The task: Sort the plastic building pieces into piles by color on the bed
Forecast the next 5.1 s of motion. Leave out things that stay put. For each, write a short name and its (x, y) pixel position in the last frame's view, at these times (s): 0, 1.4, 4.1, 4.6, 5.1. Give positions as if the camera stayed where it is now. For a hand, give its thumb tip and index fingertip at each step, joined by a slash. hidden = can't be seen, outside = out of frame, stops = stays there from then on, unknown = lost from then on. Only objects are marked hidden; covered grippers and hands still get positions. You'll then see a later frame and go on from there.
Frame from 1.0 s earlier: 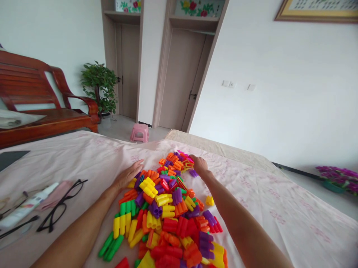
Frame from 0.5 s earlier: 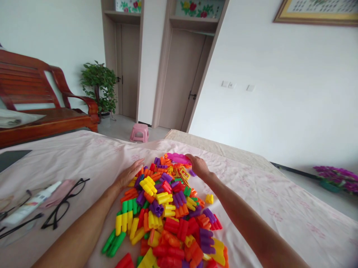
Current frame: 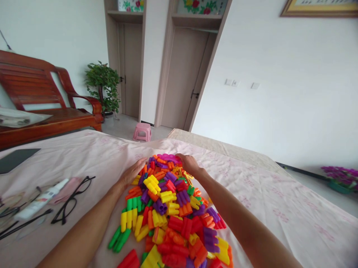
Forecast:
pink paw-shaped plastic toy: (171, 159) (206, 193) (225, 193) stops
pile of colorful building pieces: (169, 208) (165, 197) (151, 191) stops
pale pink bed sheet: (246, 201) (246, 201) outside hidden hidden
left hand: (143, 163)/(147, 159) (185, 265)/(198, 241) outside unknown
right hand: (181, 160)/(176, 156) (224, 211)/(217, 202) (232, 208)/(232, 201) stops

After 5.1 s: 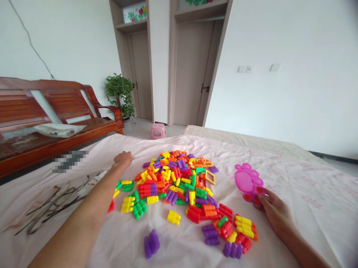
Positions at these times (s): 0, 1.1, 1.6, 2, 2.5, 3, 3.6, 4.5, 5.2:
pink paw-shaped plastic toy: (248, 181) (217, 161) (230, 173) (268, 208) (226, 184) (259, 192) stops
pile of colorful building pieces: (176, 181) (182, 184) (192, 195) (186, 194) (193, 203) (189, 198) (193, 201) stops
red triple building piece: (111, 205) (111, 205) (111, 205) (111, 205) (111, 205) (111, 205) (111, 205) (111, 205) (131, 192)
right hand: (255, 194)/(256, 189) (229, 167)/(225, 163) (247, 184)/(240, 177) (283, 223)/(278, 216) (240, 202)/(234, 192) (272, 207)/(269, 199) stops

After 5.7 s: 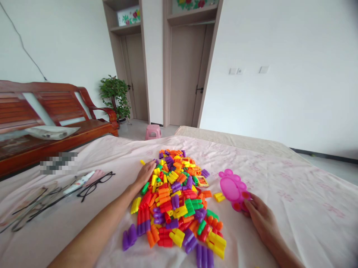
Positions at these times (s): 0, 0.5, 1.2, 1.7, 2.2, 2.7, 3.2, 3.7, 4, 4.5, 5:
pink paw-shaped plastic toy: (233, 188) (233, 187) (233, 188) (235, 187) (237, 186) (242, 185) (243, 184) (238, 186) (236, 183) (240, 184) (242, 185)
pile of colorful building pieces: (175, 197) (184, 202) (188, 195) (196, 190) (193, 187) (190, 177) (189, 179) (186, 174) (188, 178) (182, 178) (187, 180)
left hand: (154, 164)/(157, 162) (184, 158)/(186, 155) (163, 238)/(177, 210) (187, 194)/(194, 182) outside (207, 195)/(214, 192) outside (213, 190)/(214, 190) (195, 163)/(198, 165) (159, 153)/(157, 152) (182, 157)/(183, 154)
right hand: (243, 200)/(243, 194) (244, 199)/(244, 193) (244, 199)/(242, 193) (247, 200)/(245, 194) (249, 200)/(247, 194) (252, 199)/(250, 194) (255, 199)/(252, 194) (249, 199)/(246, 194) (249, 200)/(246, 194) (252, 200)/(252, 194) (250, 199)/(250, 193)

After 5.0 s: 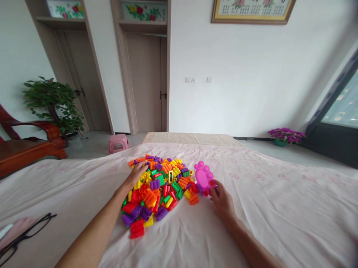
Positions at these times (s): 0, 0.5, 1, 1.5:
pink paw-shaped plastic toy: (204, 177) (206, 169) (185, 171) (197, 182)
left hand: (149, 166)/(150, 162) (144, 207)/(142, 182) (160, 205)/(155, 182) (133, 190)/(132, 184)
right hand: (211, 188)/(210, 182) (214, 177)/(212, 172) (195, 180)/(190, 175) (205, 195)/(201, 189)

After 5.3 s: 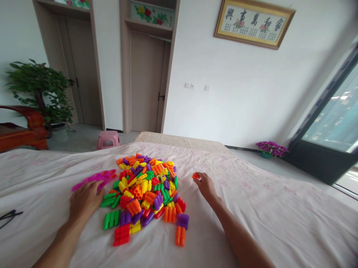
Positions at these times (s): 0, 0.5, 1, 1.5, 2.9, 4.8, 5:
orange single piece: (196, 176) (197, 176) (202, 172) (201, 169) stops

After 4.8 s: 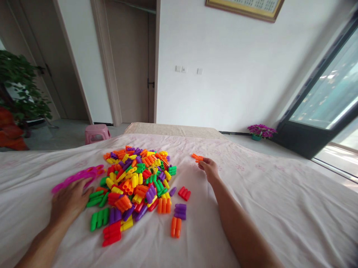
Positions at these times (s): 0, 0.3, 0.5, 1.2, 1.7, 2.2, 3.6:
pink paw-shaped plastic toy: hidden hidden (79, 177) (88, 175) (88, 175) (87, 176) hidden
orange triple building piece: (164, 205) (164, 205) (164, 205) (164, 205) (164, 203) (198, 160) (199, 158)
right hand: (200, 161)/(200, 160) (205, 161)/(206, 157) (205, 162)/(205, 159) (169, 188)/(168, 187) (166, 212)/(162, 201) (197, 159)/(199, 160) (177, 224)/(164, 215)

